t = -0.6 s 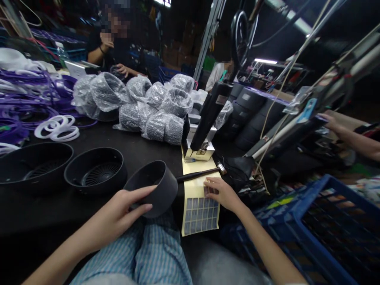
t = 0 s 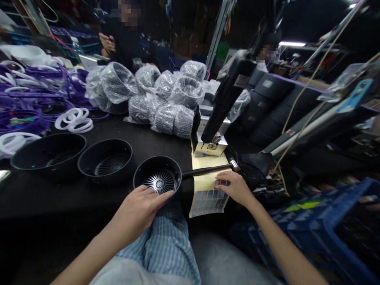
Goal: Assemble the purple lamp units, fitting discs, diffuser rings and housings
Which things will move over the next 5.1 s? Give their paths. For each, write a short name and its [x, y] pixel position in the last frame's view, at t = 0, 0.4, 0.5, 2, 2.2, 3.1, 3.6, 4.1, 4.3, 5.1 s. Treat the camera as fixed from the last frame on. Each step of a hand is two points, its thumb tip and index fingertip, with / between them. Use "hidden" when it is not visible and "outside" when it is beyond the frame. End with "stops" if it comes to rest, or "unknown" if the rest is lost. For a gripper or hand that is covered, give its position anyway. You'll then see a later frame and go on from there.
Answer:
black round lamp housing: [158, 179] [158, 179] [155, 177] hidden [148, 176] [151, 175] stops
small grey sticker: hidden hidden hidden hidden hidden hidden hidden [226, 187] [226, 187] [222, 174]
right hand: [217, 184]/[214, 179] [217, 183]/[214, 180] [217, 182]/[214, 181] [221, 187]/[227, 166] [221, 184]/[228, 164] [222, 195]/[225, 184] [223, 190]/[226, 174] [232, 206]/[246, 194] [232, 193]/[250, 177] [227, 185]/[222, 176]

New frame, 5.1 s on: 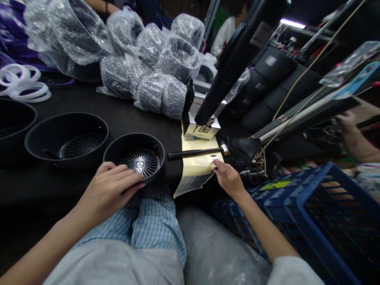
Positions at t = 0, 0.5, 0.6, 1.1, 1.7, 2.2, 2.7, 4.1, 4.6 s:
black round lamp housing: [135, 158] [135, 159] [135, 159] [136, 157] [136, 156] [134, 157] [138, 154] [122, 153] [124, 152]
small grey sticker: hidden [228, 169] [228, 168] [228, 169] hidden hidden hidden [153, 123] [185, 156]
small grey sticker: [214, 158] hidden hidden hidden [216, 157] [217, 166] [216, 196] hidden hidden
left hand: [141, 182]/[143, 182] [141, 182]/[144, 181] [141, 182]/[144, 180] [142, 182]/[145, 180] [143, 180]/[146, 178] [124, 163]/[121, 140] [136, 176]/[152, 157] [130, 166]/[143, 144] [135, 171]/[155, 161]
right hand: [217, 169]/[214, 161] [217, 167]/[228, 151] [218, 167]/[227, 150] [216, 168]/[226, 151] [218, 167]/[215, 159] [215, 175]/[217, 169] [222, 198]/[263, 189] [133, 159]/[160, 122] [177, 167]/[202, 161]

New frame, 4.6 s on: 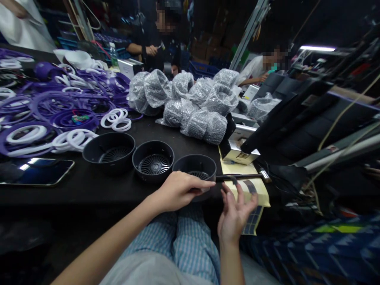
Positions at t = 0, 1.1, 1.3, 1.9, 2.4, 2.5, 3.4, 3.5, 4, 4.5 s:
black round lamp housing: [195, 174] [197, 154] stops
black round lamp housing: [153, 161] [157, 168] [166, 177] [172, 188] [173, 183] [173, 182] [152, 157] [155, 150] [159, 141] [159, 141]
black round lamp housing: [109, 153] [109, 153] [109, 153] [109, 153] [109, 153] [109, 153] [109, 153] [109, 153] [105, 151] [149, 190]
small grey sticker: [234, 180] [247, 205] [237, 196] [223, 188] [214, 177] [214, 177] [216, 187] [211, 188] [208, 190] [164, 195]
small grey sticker: [224, 188] [224, 209] [214, 206] [187, 204] [181, 199] [180, 199] hidden hidden hidden hidden
left hand: [201, 190]/[216, 184] [145, 185]/[147, 185] [151, 201]/[167, 188] [173, 202]/[192, 176] [184, 209]/[192, 182] [182, 207]/[191, 181] [153, 176]/[166, 168] [155, 163]/[167, 157] [113, 167]/[118, 153] [146, 186]/[162, 173]
right hand: [229, 190]/[251, 187] [228, 208]/[247, 204] [219, 205]/[237, 197] [193, 200]/[222, 187] [186, 196]/[214, 177] [186, 195]/[215, 177] [201, 194]/[219, 188] [199, 195]/[215, 188] [201, 198]/[213, 191] [168, 187]/[167, 192]

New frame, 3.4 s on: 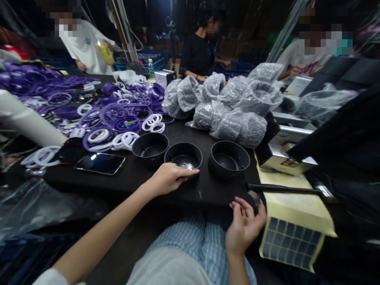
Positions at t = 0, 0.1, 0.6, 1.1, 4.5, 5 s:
black round lamp housing: [183, 159] [186, 152] [189, 144] stops
black round lamp housing: [150, 150] [150, 150] [147, 152] [186, 191] [159, 154] [159, 159]
purple plastic ring: hidden hidden hidden hidden [154, 105] [160, 158]
small grey sticker: [254, 198] [248, 198] [244, 200] [201, 198] hidden hidden
left hand: [186, 177]/[198, 171] [187, 165]/[198, 160] [153, 166]/[156, 153] [184, 186]/[197, 175] [142, 91]/[145, 88] [144, 155]/[145, 139]
right hand: [236, 203]/[258, 199] [234, 204]/[252, 199] [237, 207]/[250, 202] [205, 190]/[204, 196] [199, 148]/[202, 138] [177, 148]/[172, 139]

